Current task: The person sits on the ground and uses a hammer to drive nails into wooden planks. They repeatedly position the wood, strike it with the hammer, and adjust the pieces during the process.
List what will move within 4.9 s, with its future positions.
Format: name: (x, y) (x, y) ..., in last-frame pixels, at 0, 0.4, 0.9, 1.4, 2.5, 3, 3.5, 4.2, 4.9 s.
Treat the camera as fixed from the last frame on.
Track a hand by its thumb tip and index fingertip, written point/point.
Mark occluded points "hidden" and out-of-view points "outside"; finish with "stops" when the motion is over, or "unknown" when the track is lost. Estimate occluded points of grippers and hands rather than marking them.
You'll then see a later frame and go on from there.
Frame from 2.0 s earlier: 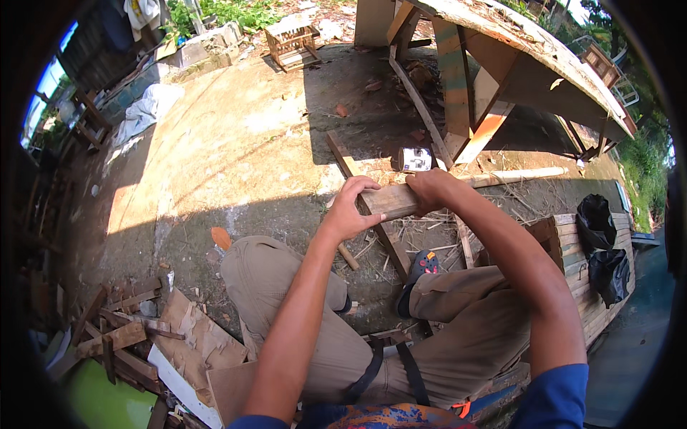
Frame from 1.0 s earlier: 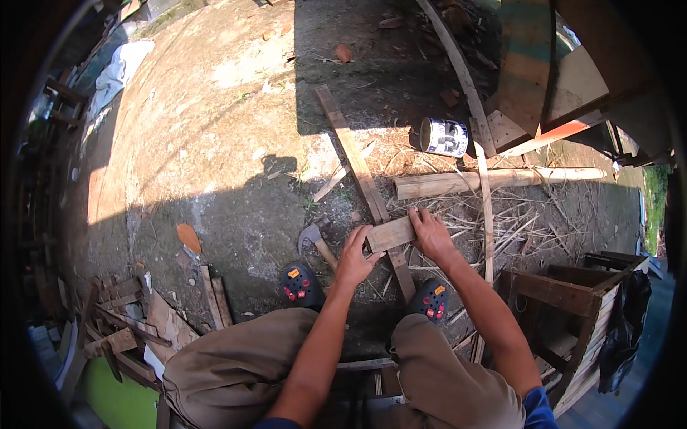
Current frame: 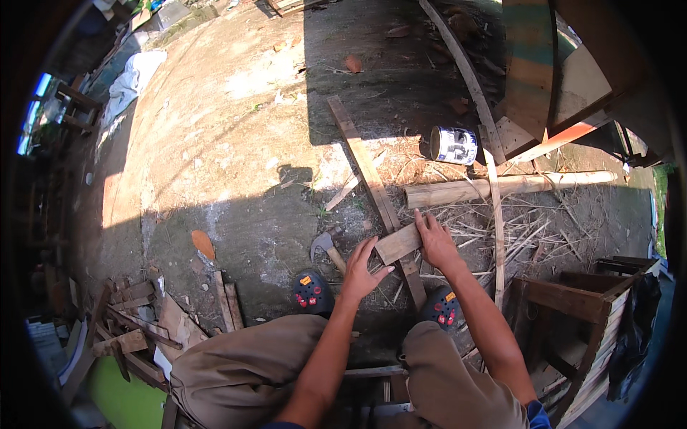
short wooden block: (399, 243) (402, 241) (399, 242) (402, 252) (396, 248) (383, 245) (381, 246) (384, 251) (375, 245)
claw hammer with wooden handle: (333, 254) (336, 258) (334, 258) (341, 236) (427, 220) (399, 219) (399, 216) stops
left hand: (391, 268)/(376, 238) (349, 264)/(328, 264) (350, 263)/(336, 265) (351, 241)/(349, 246) (399, 269)/(386, 238) (389, 266)/(382, 236) (393, 267)/(383, 236) (396, 265)/(379, 235) (385, 261)/(379, 235)
right hand: (427, 243)/(418, 210) (430, 249)/(431, 213) (420, 259)/(424, 230) (396, 281)/(395, 245) (416, 198)/(426, 198) (373, 194)/(389, 180) (368, 183)/(382, 183) (376, 163)/(378, 171) (391, 142)/(387, 168)

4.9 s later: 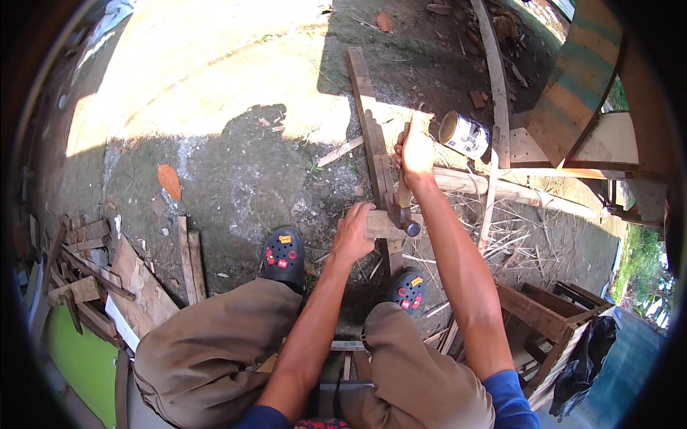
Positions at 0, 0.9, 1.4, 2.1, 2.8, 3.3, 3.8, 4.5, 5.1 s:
short wooden block: (386, 224) (407, 318) (407, 318) (407, 318) (407, 318) (344, 259) (360, 241) (356, 252) (353, 260)
claw hammer with wooden handle: (404, 191) (384, 197) (364, 197) (365, 197) (370, 209) (375, 220) (382, 200) hidden hidden
long dark wooden plank: (379, 168) (379, 168) (329, 118) (366, 198) stops
left hand: (372, 235)/(372, 206) (368, 142)/(377, 144) (335, 154)/(353, 144) (334, 147)/(365, 154) (335, 181)/(354, 168) (363, 241)/(347, 206) (366, 237)/(353, 208) (349, 201)/(364, 184) (371, 220)/(390, 213)
right hand: (416, 115)/(402, 140) (378, 114)/(366, 127) (352, 119)/(343, 133) (354, 122)/(349, 137) (349, 175)/(342, 187) (380, 156)/(378, 179) (377, 122)/(378, 140) (358, 177)/(353, 187) (376, 230)/(370, 247)

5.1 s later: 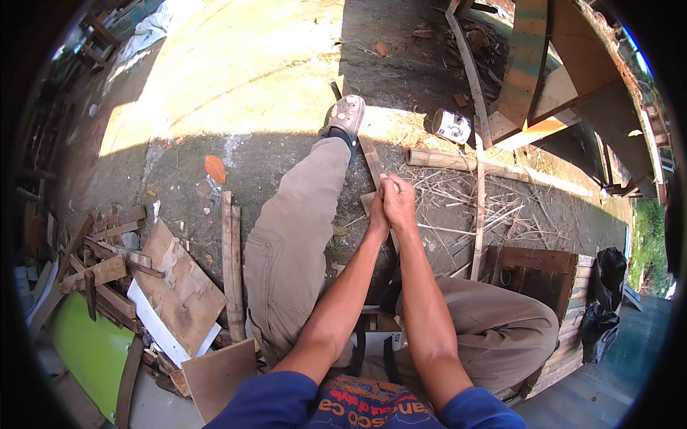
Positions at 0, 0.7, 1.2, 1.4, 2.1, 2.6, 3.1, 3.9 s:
short wooden block: (368, 202) (381, 197) (386, 200) (384, 198) (375, 200) (396, 202) hidden hidden
claw hammer with wooden handle: hidden (397, 174) (398, 165) (398, 169) (393, 187) (426, 243) (443, 237) (592, 348)
left hand: (379, 181)/(394, 180) (383, 208)/(373, 198) (385, 217)/(371, 204) (385, 215)/(366, 202) (374, 210)/(365, 191) (386, 217)/(376, 200) (398, 176)/(403, 192) (509, 187)/(515, 203)
right hand: (383, 174)/(380, 191) (390, 128)/(390, 138) (381, 110)/(382, 117) (383, 114)/(384, 122) (388, 132)/(386, 145) (455, 218)/(451, 238) (498, 232)/(487, 254) (631, 364)/(602, 374)

